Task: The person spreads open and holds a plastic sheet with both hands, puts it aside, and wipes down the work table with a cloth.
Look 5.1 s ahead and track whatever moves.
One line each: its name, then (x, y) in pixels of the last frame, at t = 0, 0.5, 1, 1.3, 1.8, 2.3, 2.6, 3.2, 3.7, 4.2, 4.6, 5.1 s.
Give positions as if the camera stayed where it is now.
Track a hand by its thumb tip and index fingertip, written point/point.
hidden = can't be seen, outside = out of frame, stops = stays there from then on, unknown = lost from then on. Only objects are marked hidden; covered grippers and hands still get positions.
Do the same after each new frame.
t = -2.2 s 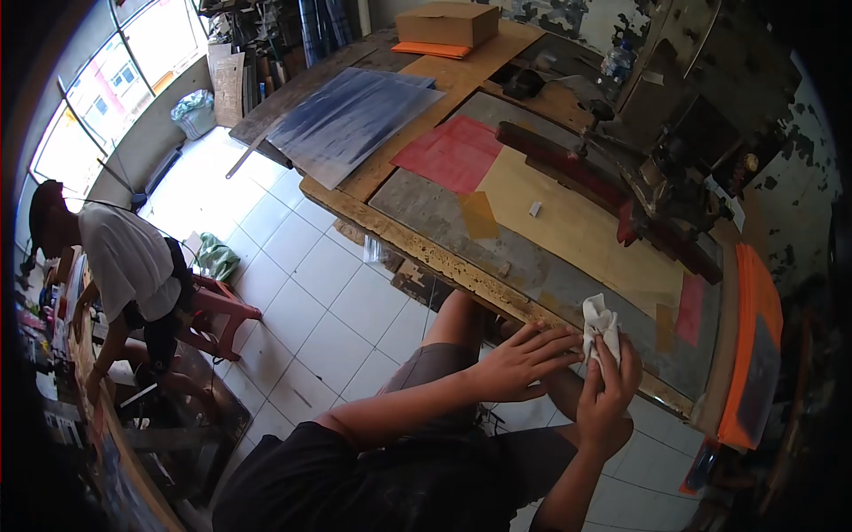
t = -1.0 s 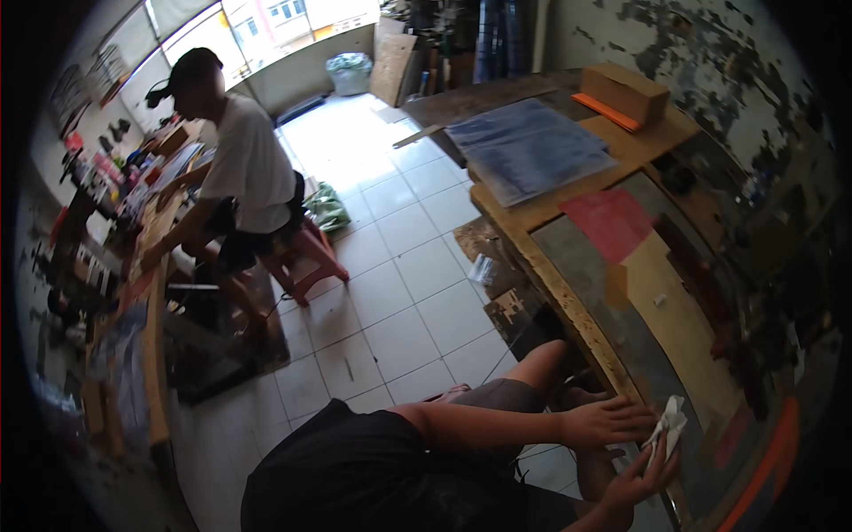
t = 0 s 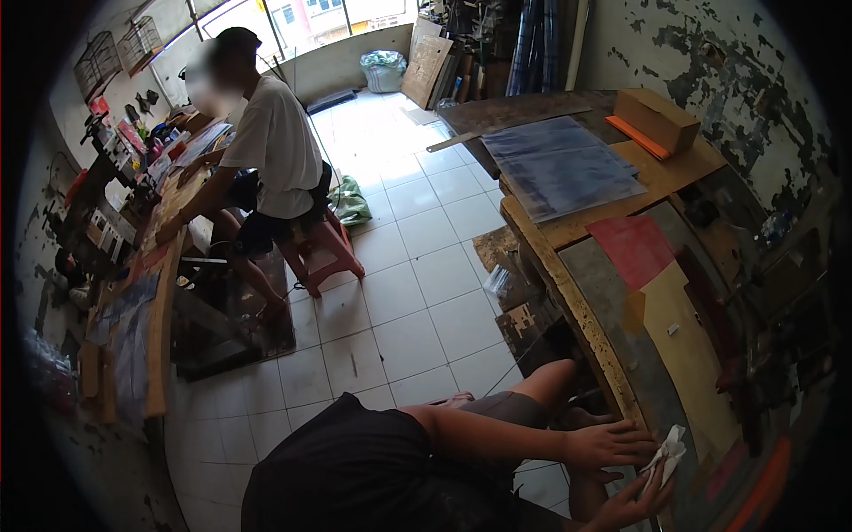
white cloth: (668, 454) (669, 453) (668, 453) (669, 453) (668, 453) (673, 452) (674, 453) (674, 452) (690, 466) (679, 442) (698, 484) (687, 487)
left hand: (613, 476)/(644, 459) (614, 474)/(640, 461) (613, 476)/(646, 459) (612, 476)/(646, 460) (615, 477)/(642, 461) (611, 476)/(646, 460) (610, 476)/(644, 460) (609, 478)/(645, 461) (608, 476)/(646, 459) (613, 474)/(647, 459) (616, 474)/(650, 457) (634, 464)/(665, 438)
right hand: (650, 470)/(663, 459) (653, 470)/(664, 459) (652, 471)/(662, 458) (652, 470)/(663, 459) (654, 469)/(667, 458) (660, 465)/(673, 458) (660, 466)/(673, 459) (658, 467)/(672, 459) (673, 483)/(686, 473) (659, 470)/(677, 452) (674, 501)/(694, 489) (667, 500)/(685, 489)

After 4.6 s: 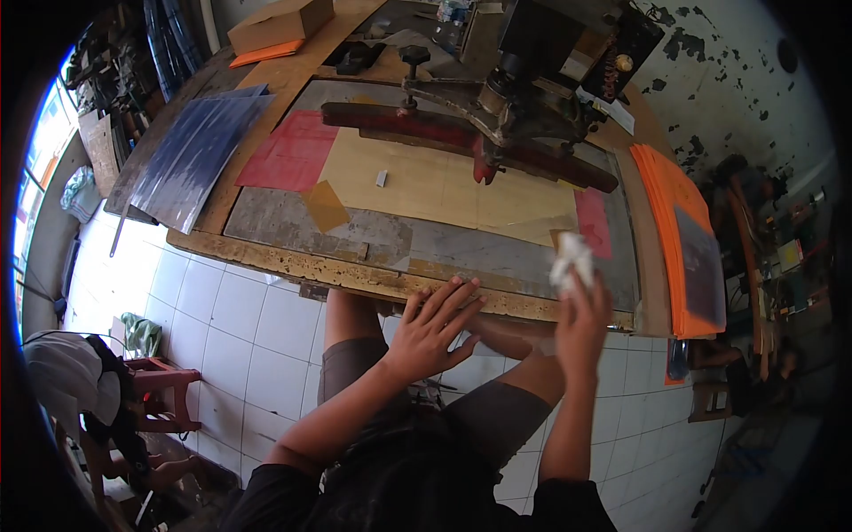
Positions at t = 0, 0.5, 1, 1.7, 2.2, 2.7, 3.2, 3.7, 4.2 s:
white cloth: (572, 262) (562, 277) (542, 283) (523, 289) (540, 284) (421, 270) (463, 270) (519, 225) (533, 249)
clear plastic sheet: (486, 258) (486, 258) (486, 258) (484, 242) (474, 230) (469, 233) (470, 232) stops
left hand: (472, 335)/(482, 297) (468, 320)/(469, 275) (452, 260)/(441, 232) (420, 211)/(414, 206) (395, 213)/(390, 208) (395, 217)/(390, 216) (397, 216)/(392, 210) (414, 245)/(422, 233) (412, 243)/(421, 234)
right hand: (564, 296)/(573, 270) (555, 305)/(561, 281) (532, 318)/(540, 292) (514, 323)/(521, 300) (529, 315)/(538, 291) (436, 314)/(424, 281) (460, 317)/(463, 282) (511, 252)/(515, 223) (523, 273)/(531, 242)

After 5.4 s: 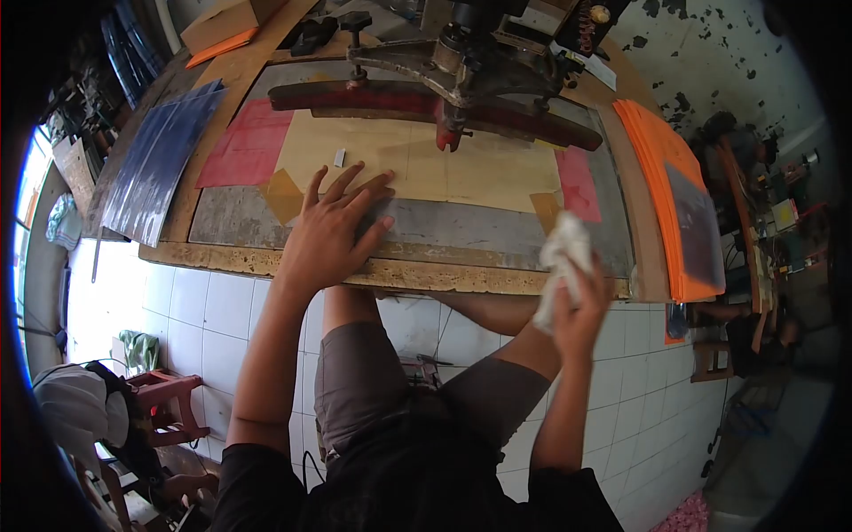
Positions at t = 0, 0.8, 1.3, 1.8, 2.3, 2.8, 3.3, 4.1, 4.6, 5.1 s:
white cloth: (564, 259) (445, 253) (550, 270) (463, 264) (671, 248) (679, 248) stops
clear plastic sheet: (455, 215) (451, 221) (457, 221) (461, 224) (463, 224) (452, 189) (468, 236) outside outside hidden
left hand: (388, 222)/(386, 182) (390, 242)/(395, 211) (393, 242)/(393, 210) (392, 245)/(392, 211) (390, 246)/(394, 213) (390, 298)/(402, 268) (374, 257)/(377, 196) unknown
right hand: (561, 282)/(565, 258) (435, 292)/(438, 258) (549, 305)/(547, 281) (480, 306)/(471, 281) (670, 245)/(680, 231) (530, 181)/(551, 168) (556, 245)/(551, 215) (762, 56)/(754, 38) unknown

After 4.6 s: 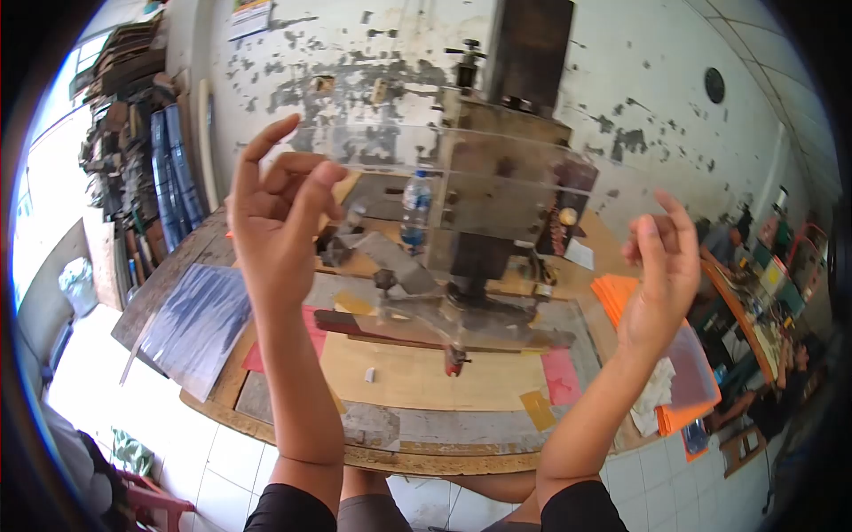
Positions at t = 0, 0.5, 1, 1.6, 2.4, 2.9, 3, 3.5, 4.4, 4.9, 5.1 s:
clear plastic sheet: (466, 229) (476, 226) (492, 235) (496, 235) (506, 231) (548, 258) (549, 265) (536, 285) (531, 320) stops
left hand: (326, 163)/(295, 120) (320, 169)/(285, 126) (340, 165)/(311, 130) (348, 174)/(316, 129) (382, 166)/(368, 158) (513, 257)/(499, 235) (515, 271)/(509, 239) (515, 258)/(517, 219) (517, 276)/(525, 224) stops
right hand: (644, 220)/(651, 194) (648, 238)/(676, 223) (656, 252)/(684, 230) (616, 231)/(659, 197) (625, 232)/(652, 210) (538, 290)/(576, 251) (523, 284)/(555, 242) (565, 264)/(578, 234) (581, 260)/(586, 245) (581, 259)/(582, 240) (581, 259)/(581, 239)

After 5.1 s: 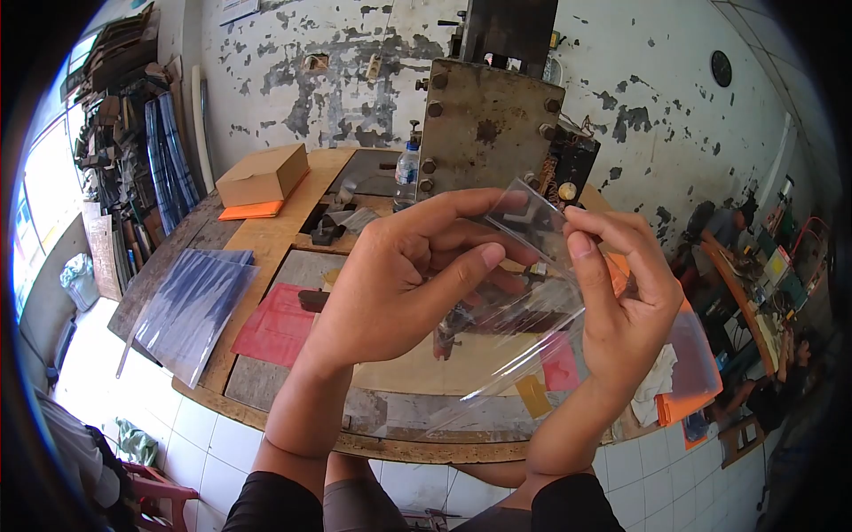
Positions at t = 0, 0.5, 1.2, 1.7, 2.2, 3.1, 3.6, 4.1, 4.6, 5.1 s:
clear plastic sheet: (511, 306) (511, 306) (510, 305) (501, 305) (498, 306) (492, 276) (496, 277) (495, 272) (480, 276) (464, 277)
left hand: (494, 252)/(507, 193) (492, 254)/(505, 195) (491, 251)/(509, 201) (486, 231)/(499, 197) (482, 230)/(495, 200) (446, 184)/(451, 158) (444, 186)/(449, 158) (442, 183)/(445, 154) (421, 185)/(428, 153) (413, 185)/(416, 150)
right hand: (574, 234)/(574, 211) (573, 235)/(574, 213) (573, 237)/(573, 217) (566, 245)/(565, 224) (561, 246)/(559, 225) (577, 241)/(609, 170) (580, 237)/(614, 173) (580, 234)/(612, 183) (559, 248)/(609, 247) (558, 245)/(590, 246)

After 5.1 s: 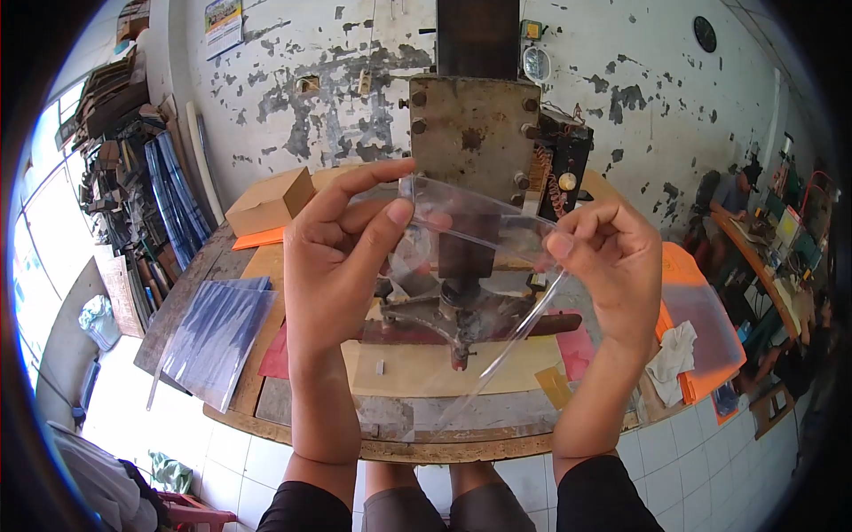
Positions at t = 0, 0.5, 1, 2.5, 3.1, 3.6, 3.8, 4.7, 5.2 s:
white cloth: (671, 360) (671, 360) (671, 360) (671, 360) (671, 360) (671, 360) (671, 360) (634, 352) (635, 354)
clear plastic sheet: (470, 279) (472, 273) (480, 276) (605, 348) (733, 303) (698, 318) (700, 326) stops
left hand: (403, 203)/(403, 169) (413, 199)/(408, 165) (419, 204)/(425, 173) (554, 316)/(560, 278) (521, 295)/(520, 247) (503, 289)/(501, 238) (497, 283)/(493, 232) (460, 277)/(458, 231) (282, 348)/(287, 325)
right hand: (548, 241)/(580, 237) (565, 210)/(581, 181) (575, 199)/(587, 178) (714, 346)/(706, 335) (747, 336)/(745, 331) (734, 338)/(734, 333) (732, 336)/(744, 330) (622, 363)/(626, 345) (624, 362)/(630, 346)

